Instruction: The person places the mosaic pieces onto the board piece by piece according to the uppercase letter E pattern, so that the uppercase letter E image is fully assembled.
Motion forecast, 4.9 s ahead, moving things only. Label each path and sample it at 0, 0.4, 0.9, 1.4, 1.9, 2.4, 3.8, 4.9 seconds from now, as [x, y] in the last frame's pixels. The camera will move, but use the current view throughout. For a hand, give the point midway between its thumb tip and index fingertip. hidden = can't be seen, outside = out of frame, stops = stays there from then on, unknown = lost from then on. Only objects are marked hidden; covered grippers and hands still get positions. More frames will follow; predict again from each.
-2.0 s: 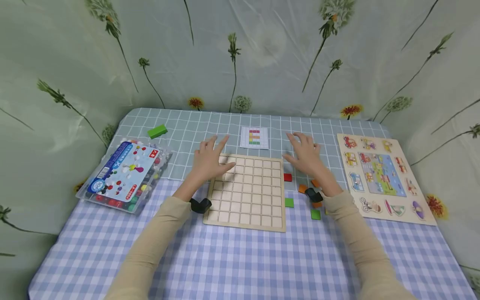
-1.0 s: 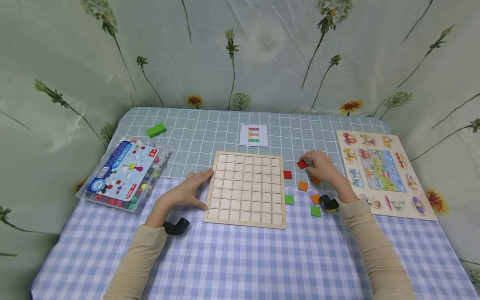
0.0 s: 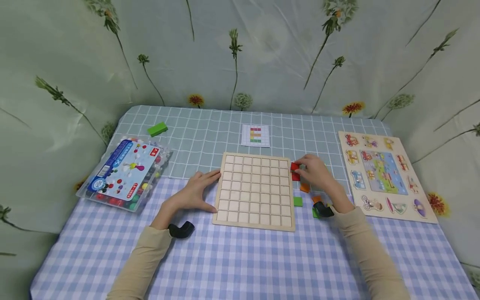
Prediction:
red square tile: [295, 167] [270, 166] [253, 165] [249, 167] stops
red square tile: [295, 177] [295, 177] [295, 177] [295, 177] [295, 177] hidden [299, 174] [258, 168]
right hand: [293, 167] [268, 167] [250, 167] [246, 168] [245, 168] [273, 168] [297, 176] [256, 169]

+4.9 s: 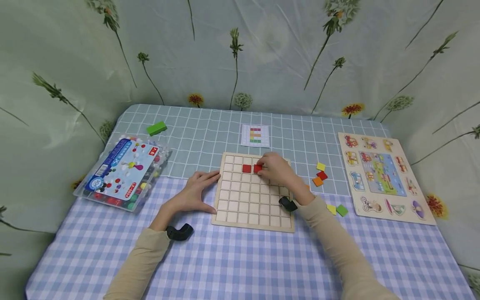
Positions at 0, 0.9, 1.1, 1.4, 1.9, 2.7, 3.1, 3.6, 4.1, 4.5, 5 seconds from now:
red square tile: [322, 175] [322, 175] [322, 175] [322, 175] [322, 175] [322, 174] [322, 175] [318, 173] [302, 169] [281, 171] [269, 171]
right hand: [255, 170] [254, 171] [254, 171] [263, 169] [296, 170] [324, 175] [323, 176] [319, 173] [302, 170] [280, 172] [268, 171]

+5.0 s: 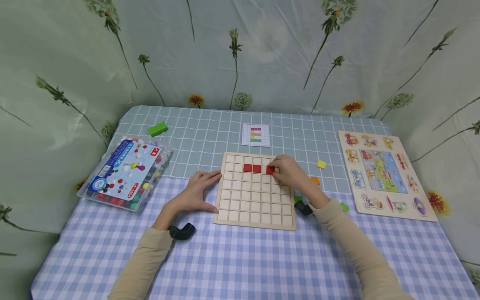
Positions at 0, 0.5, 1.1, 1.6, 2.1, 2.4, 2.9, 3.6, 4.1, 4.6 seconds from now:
yellow square tile: [321, 164] [321, 164] [321, 164] [321, 164] [322, 163] [321, 164] [318, 165] [293, 171] [265, 174] [249, 175]
right hand: [269, 170] [265, 170] [284, 165] [315, 163] [319, 164] [321, 165] [319, 167] [294, 172] [263, 176] [247, 176]

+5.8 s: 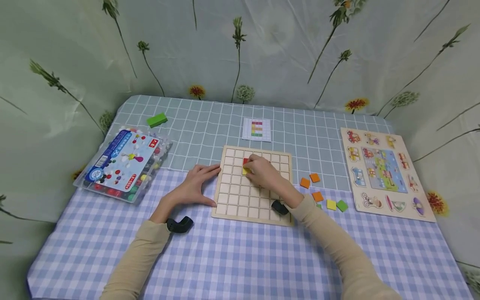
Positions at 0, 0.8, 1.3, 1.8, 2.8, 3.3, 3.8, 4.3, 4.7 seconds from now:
orange square tile: [314, 178] [314, 177] [314, 177] [314, 177] [297, 176] [267, 178] [251, 180] [249, 180] [246, 180]
right hand: [242, 172] [289, 173] [314, 176] [315, 176] [295, 177] [265, 179] [249, 180] [247, 181] [243, 181]

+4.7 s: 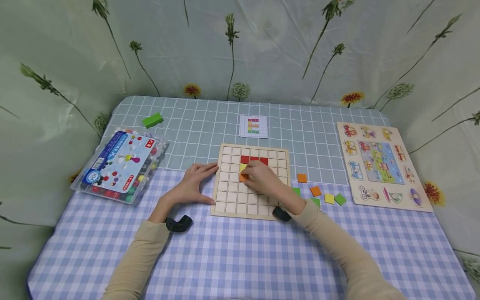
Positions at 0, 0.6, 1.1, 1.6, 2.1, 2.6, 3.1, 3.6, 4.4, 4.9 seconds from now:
orange square tile: [302, 178] [302, 177] [303, 177] [302, 178] [301, 178] [282, 177] [259, 178] [255, 178] stops
right hand: [241, 178] [270, 172] [296, 174] [300, 177] [299, 178] [280, 178] [257, 179] [252, 179] [253, 179] [263, 178]

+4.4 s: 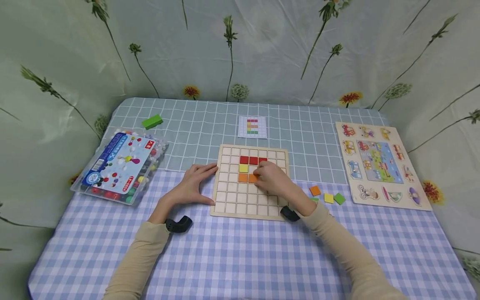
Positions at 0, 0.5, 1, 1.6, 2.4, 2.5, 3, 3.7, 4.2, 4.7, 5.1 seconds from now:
orange square tile: [315, 191] [315, 191] [315, 190] [314, 190] [312, 186] [309, 186] [291, 181] [266, 180] stops
right hand: [252, 179] [263, 178] [296, 182] [313, 189] [310, 187] [308, 187] [288, 182] [262, 180] [260, 180] [263, 178] [283, 179]

